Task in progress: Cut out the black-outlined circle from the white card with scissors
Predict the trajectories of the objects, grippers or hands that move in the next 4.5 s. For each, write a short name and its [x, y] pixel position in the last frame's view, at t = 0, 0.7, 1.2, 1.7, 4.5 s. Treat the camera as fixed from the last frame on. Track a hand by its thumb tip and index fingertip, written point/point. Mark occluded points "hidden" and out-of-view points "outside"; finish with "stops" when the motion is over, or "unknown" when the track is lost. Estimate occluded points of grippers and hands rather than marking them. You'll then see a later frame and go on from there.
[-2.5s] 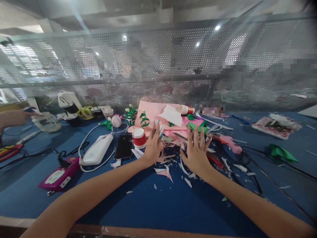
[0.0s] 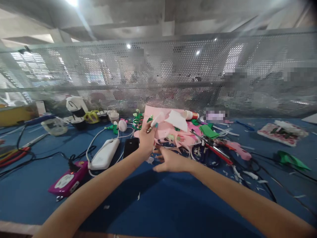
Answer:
white card circle with black outline: [158, 120] [177, 136] [178, 152] [178, 154] [173, 155]
pink utility knife: [238, 150] [238, 150] [229, 142] hidden hidden
red-handled scissors: [217, 152] [217, 152] [217, 152] [217, 152] [215, 140]
left hand: [157, 127]/[156, 121] [169, 142]/[175, 134] [168, 154]/[179, 149] [173, 159]/[179, 151] [165, 148]/[170, 143]
right hand: [154, 167]/[151, 148] [183, 139]/[181, 130] [219, 138]/[239, 134] unknown

